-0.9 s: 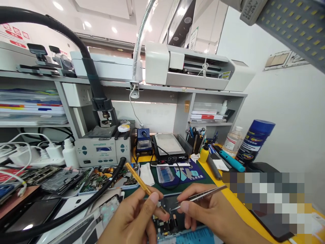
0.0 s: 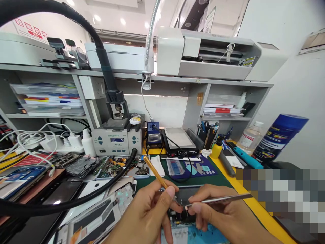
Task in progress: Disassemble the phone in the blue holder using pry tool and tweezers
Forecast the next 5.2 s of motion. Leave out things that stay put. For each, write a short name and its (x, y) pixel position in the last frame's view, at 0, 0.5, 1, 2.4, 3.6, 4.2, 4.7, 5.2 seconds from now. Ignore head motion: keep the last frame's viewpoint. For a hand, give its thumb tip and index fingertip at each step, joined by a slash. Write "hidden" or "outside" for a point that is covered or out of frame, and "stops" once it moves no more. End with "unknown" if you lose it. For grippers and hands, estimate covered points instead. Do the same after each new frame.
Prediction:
gold-handled pry tool: (157, 176) (153, 172) (165, 192) (167, 191) hidden (148, 171) (150, 174) (149, 178)
metal tweezers: (219, 200) (217, 202) (215, 204) (224, 225) hidden (201, 182) stops
yellow squeeze bottle with black nozzle: (216, 150) (216, 150) (216, 150) (216, 150) (216, 150) (217, 149) (220, 146) (228, 206)
left hand: (180, 185)/(178, 194) (171, 182)/(170, 197) (180, 208)/(178, 227) (174, 207)/(170, 229) unknown
right hand: (190, 202)/(188, 210) (192, 217)/(199, 219) (187, 212)/(196, 222) (186, 224)/(189, 236) (210, 166)/(208, 164) (214, 147)/(217, 144) (213, 150)/(214, 146) (245, 232)/(220, 202)

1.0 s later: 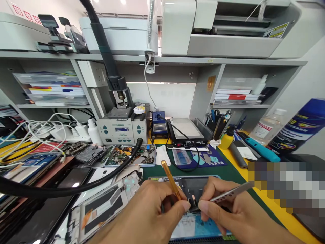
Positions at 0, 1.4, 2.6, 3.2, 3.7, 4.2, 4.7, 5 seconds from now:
gold-handled pry tool: (172, 182) (174, 181) hidden (154, 160) (156, 163) (155, 168) (160, 175) (157, 178)
metal tweezers: (226, 195) (235, 217) hidden (209, 173) stops
yellow squeeze bottle with black nozzle: (226, 140) (226, 140) (226, 140) (228, 139) (232, 136) (241, 198) (243, 208) (242, 210)
left hand: (188, 199)/(186, 216) (181, 197)/(177, 218) unknown
right hand: (196, 202)/(205, 212) (194, 214)/(197, 225) (220, 157)/(218, 155) (225, 138)/(228, 134) (224, 140)/(225, 137) (260, 227)/(232, 194) (260, 231)/(229, 198) (258, 234)/(230, 201)

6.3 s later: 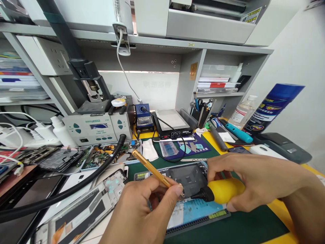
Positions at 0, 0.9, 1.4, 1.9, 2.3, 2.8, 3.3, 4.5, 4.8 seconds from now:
gold-handled pry tool: (155, 172) (156, 172) (155, 172) (155, 172) (152, 170) (152, 171) (152, 171) (149, 166) (148, 165)
yellow squeeze bottle with black nozzle: (223, 191) (225, 190) (225, 190) (224, 190) (224, 190) (224, 188) (224, 188) (213, 132) (212, 132)
left hand: (180, 185)/(182, 197) (179, 185)/(180, 200) (179, 183)/(180, 197) (179, 184)/(178, 201) (180, 181)/(179, 197) (180, 178)/(174, 170) (181, 179)/(175, 173) unknown
right hand: (233, 212)/(214, 185) (234, 211)/(216, 186) (233, 210)/(216, 185) (231, 208)/(215, 185) (232, 208)/(216, 185) (231, 207)/(215, 184) (231, 208)/(216, 184) (208, 131)/(212, 133) (208, 131)/(209, 128)

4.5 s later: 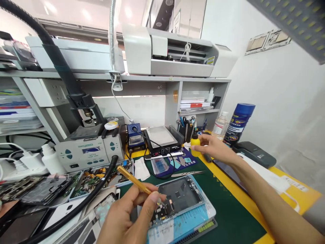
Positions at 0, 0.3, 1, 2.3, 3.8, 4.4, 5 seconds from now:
gold-handled pry tool: (139, 184) (138, 183) (140, 180) (147, 183) (180, 186) stops
right hand: (191, 145)/(195, 147) (193, 145)/(194, 141) (199, 138)/(202, 133) (196, 133)/(192, 136) (165, 210)/(166, 218) (165, 210)/(166, 218) (166, 212)/(166, 219)

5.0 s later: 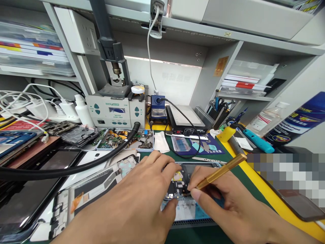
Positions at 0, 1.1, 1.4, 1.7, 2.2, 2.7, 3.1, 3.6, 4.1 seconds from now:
gold-handled pry tool: (218, 174) (222, 172) (222, 172) (222, 171) (223, 171) stops
right hand: (193, 193)/(193, 200) (199, 191)/(198, 194) (201, 191)/(200, 194) (201, 191)/(200, 193) (200, 190)/(203, 196) (202, 191)/(205, 196) (203, 190)/(206, 197) (203, 191)/(207, 198) (205, 191)/(209, 198)

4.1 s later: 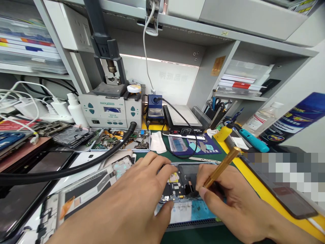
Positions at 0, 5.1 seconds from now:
gold-handled pry tool: (220, 169) (206, 171)
right hand: (201, 192)/(204, 199) (198, 194)/(211, 204)

